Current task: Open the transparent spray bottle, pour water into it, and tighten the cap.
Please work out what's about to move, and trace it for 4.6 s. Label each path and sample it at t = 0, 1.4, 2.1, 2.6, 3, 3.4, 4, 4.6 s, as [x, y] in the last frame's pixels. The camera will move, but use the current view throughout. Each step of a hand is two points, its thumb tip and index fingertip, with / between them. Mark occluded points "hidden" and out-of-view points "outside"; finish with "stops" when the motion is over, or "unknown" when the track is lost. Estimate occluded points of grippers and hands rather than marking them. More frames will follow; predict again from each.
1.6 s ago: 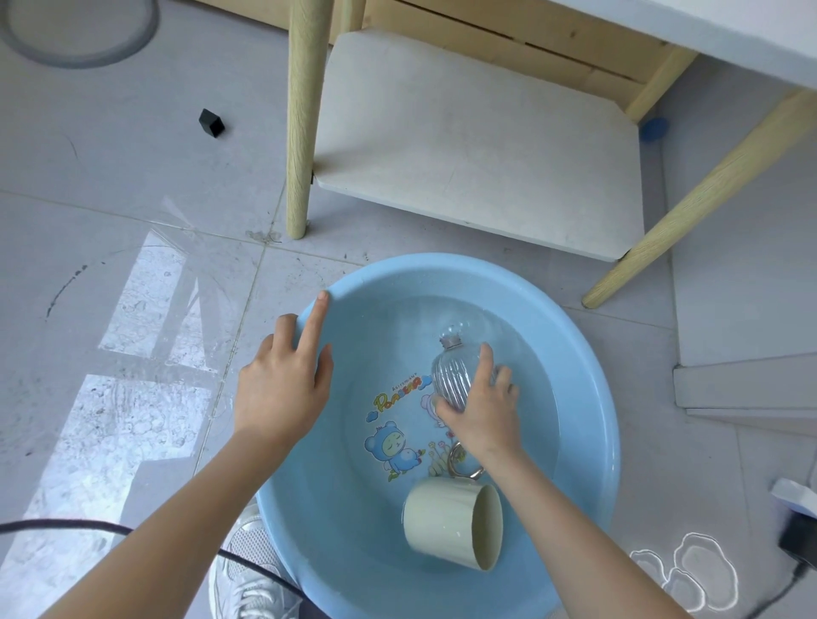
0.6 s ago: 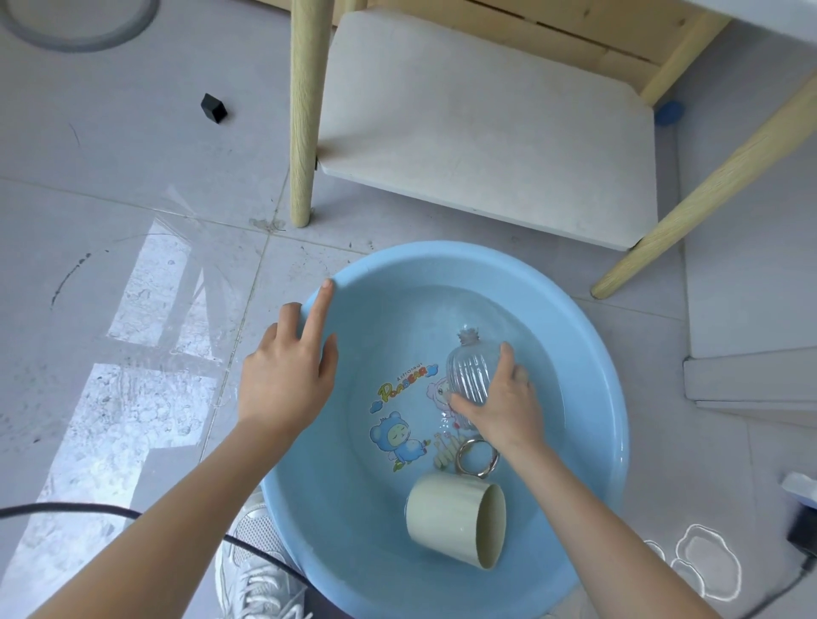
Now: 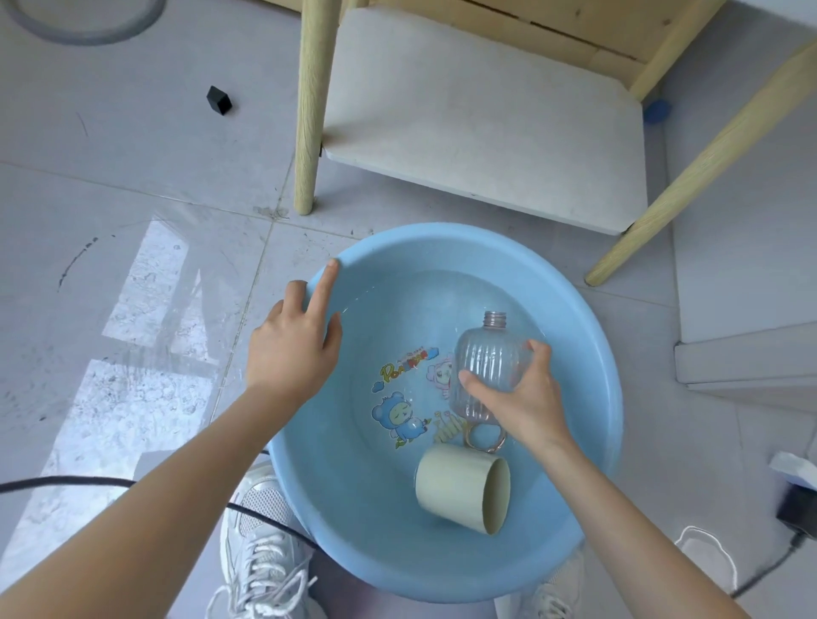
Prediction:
transparent ribbed spray bottle: [489, 370] [409, 333] [366, 356] stops
cream cup with copper ring handle: [463, 488] [463, 488] [456, 490] [441, 398] [451, 356] [471, 337] [458, 344] [489, 317]
left hand: [332, 319]/[329, 266] [430, 400]/[397, 292] [384, 411]/[346, 311] [382, 406]/[341, 315] [382, 402]/[341, 318] [382, 401]/[340, 318] [380, 399]/[341, 314] [379, 401]/[348, 319]
right hand: [458, 372]/[517, 339] [409, 395]/[440, 288] [491, 443]/[490, 442] [482, 404]/[496, 423] [486, 355]/[488, 390] [485, 362]/[477, 395] [475, 365]/[479, 401] [522, 369]/[527, 352]

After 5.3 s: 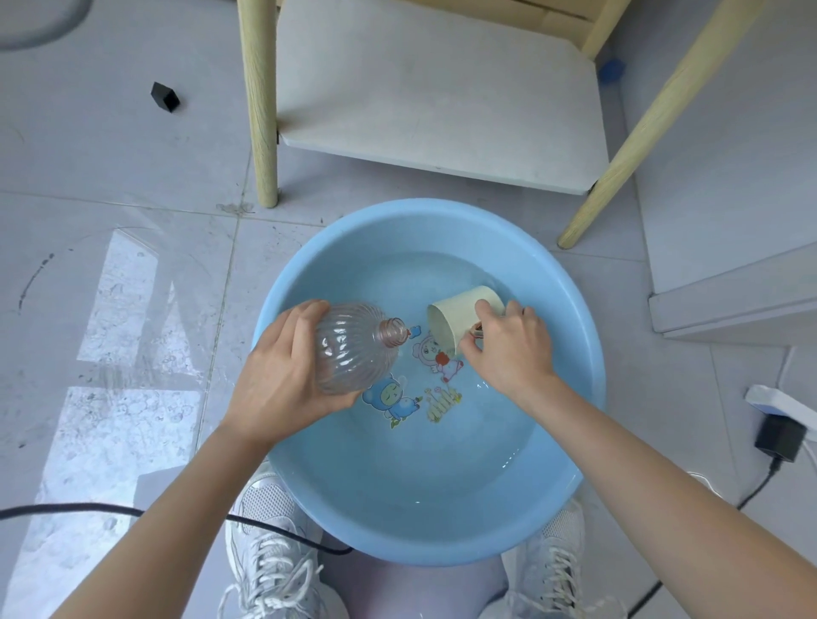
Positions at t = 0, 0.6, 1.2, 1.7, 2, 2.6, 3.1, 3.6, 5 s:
cream cup with copper ring handle: [463, 319] [472, 326] [443, 303] [421, 293] [421, 288] [422, 290] [423, 287] [421, 286] [417, 283]
left hand: [364, 380]/[323, 309] [369, 378]/[326, 303] [368, 382]/[319, 298] stops
right hand: [476, 340]/[492, 328] [509, 334]/[514, 344] [500, 321]/[501, 334] [476, 304]/[484, 309] [478, 299]/[484, 308] [475, 301]/[483, 304] [473, 297]/[482, 302] [471, 297]/[480, 300] [462, 293]/[475, 296]

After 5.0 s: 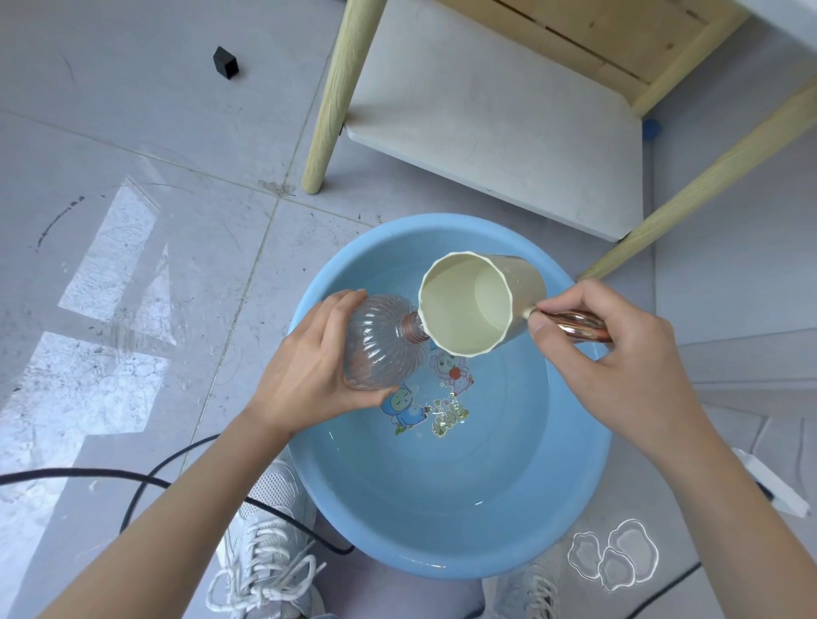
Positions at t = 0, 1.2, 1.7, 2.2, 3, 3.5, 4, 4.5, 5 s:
right hand: [527, 320]/[537, 324] [529, 320]/[538, 323] [522, 317]/[536, 320] [527, 320]/[533, 318] [525, 318]/[534, 314] [526, 317]/[536, 314] [528, 315]/[536, 311] stops

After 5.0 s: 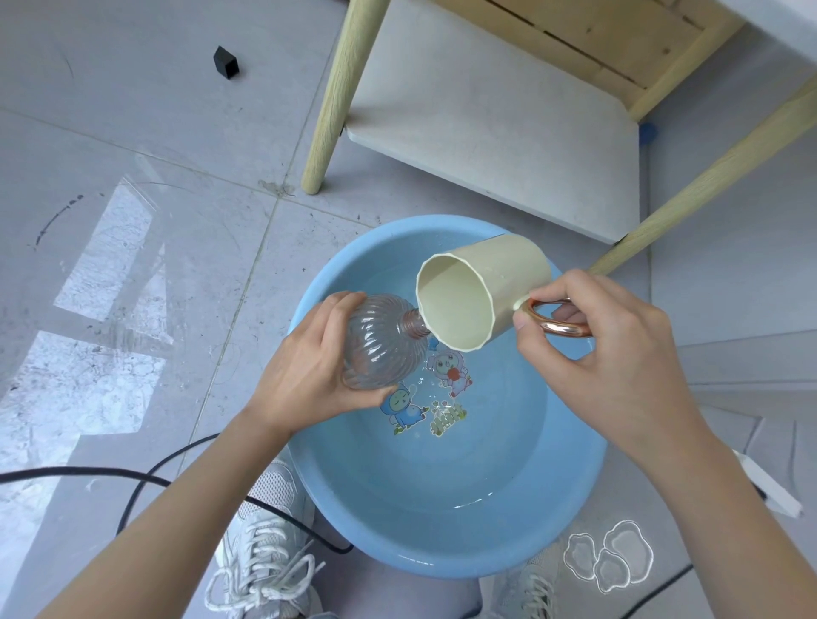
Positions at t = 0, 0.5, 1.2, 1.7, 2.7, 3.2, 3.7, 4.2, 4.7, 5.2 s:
transparent ribbed spray bottle: [383, 341] [382, 339] [381, 339] [381, 339] [379, 339] [379, 326] [382, 312] [381, 328] stops
cream cup with copper ring handle: [483, 292] [481, 289] [479, 283] [476, 277] [484, 269] [486, 308] [492, 313] [486, 325] [524, 329] [482, 297]
left hand: [401, 383]/[360, 296] [402, 383]/[360, 295] [401, 381]/[357, 295] [401, 381]/[357, 294] [402, 384]/[353, 278] [407, 385]/[377, 282] [411, 377]/[375, 267] [404, 391]/[378, 281] [406, 385]/[371, 286] [406, 380]/[367, 286]
right hand: [521, 313]/[533, 308] [518, 315]/[530, 306] [518, 313]/[529, 304] [512, 314]/[529, 299] [520, 306]/[531, 286] [511, 316]/[510, 295] [495, 355]/[508, 335] [491, 333]/[500, 323] [574, 340]/[569, 326] [546, 323]/[538, 296]

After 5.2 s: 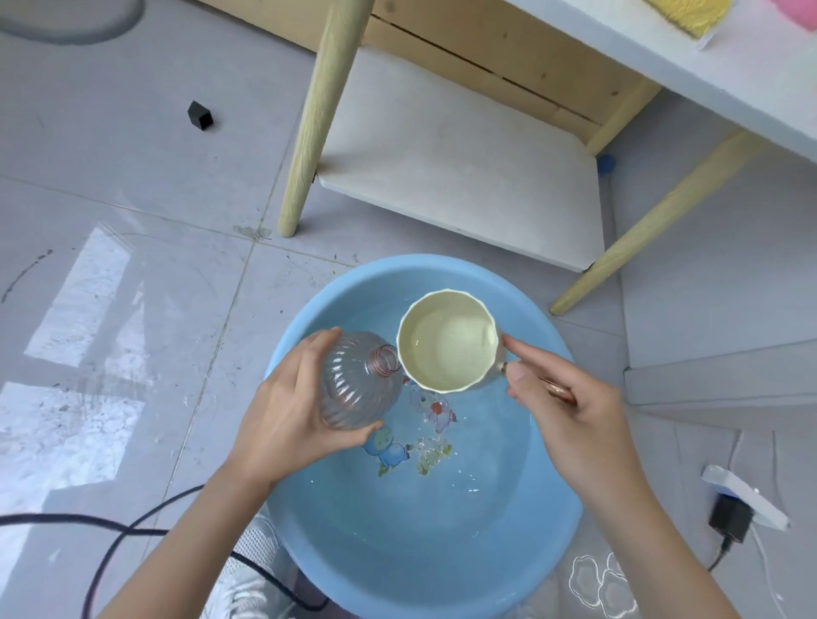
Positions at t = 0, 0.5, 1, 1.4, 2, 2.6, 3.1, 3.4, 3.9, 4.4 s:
cream cup with copper ring handle: [451, 341] [448, 337] [448, 335] [448, 334] [450, 330] [450, 330] [450, 327] [449, 326] [434, 338] [455, 312]
right hand: [512, 365]/[504, 337] [491, 360]/[491, 327] [491, 359]/[485, 320] [491, 360]/[484, 318] [488, 355]/[484, 312] [486, 355]/[483, 312] [484, 355]/[481, 309] [482, 353]/[480, 307] [475, 356]/[476, 321] [513, 330]/[491, 326]

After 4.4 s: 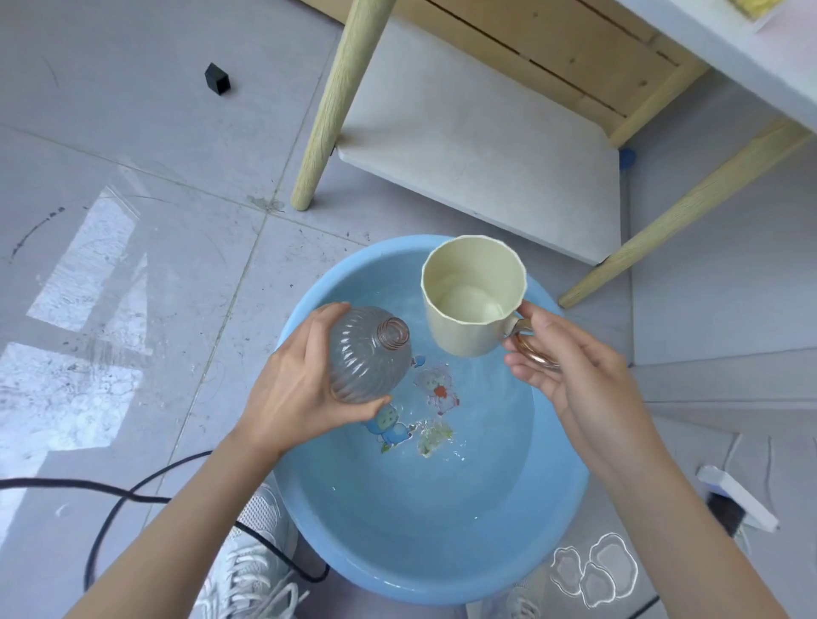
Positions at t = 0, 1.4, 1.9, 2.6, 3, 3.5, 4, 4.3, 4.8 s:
transparent ribbed spray bottle: [369, 352] [413, 333] [644, 292] hidden hidden outside outside outside hidden
cream cup with copper ring handle: [472, 295] [473, 351] [491, 371] stops
left hand: [392, 398]/[347, 306] [455, 389]/[398, 286] [722, 421]/[632, 156] unknown
right hand: [534, 315]/[511, 309] [491, 371]/[499, 344] [669, 292]/[643, 243] unknown

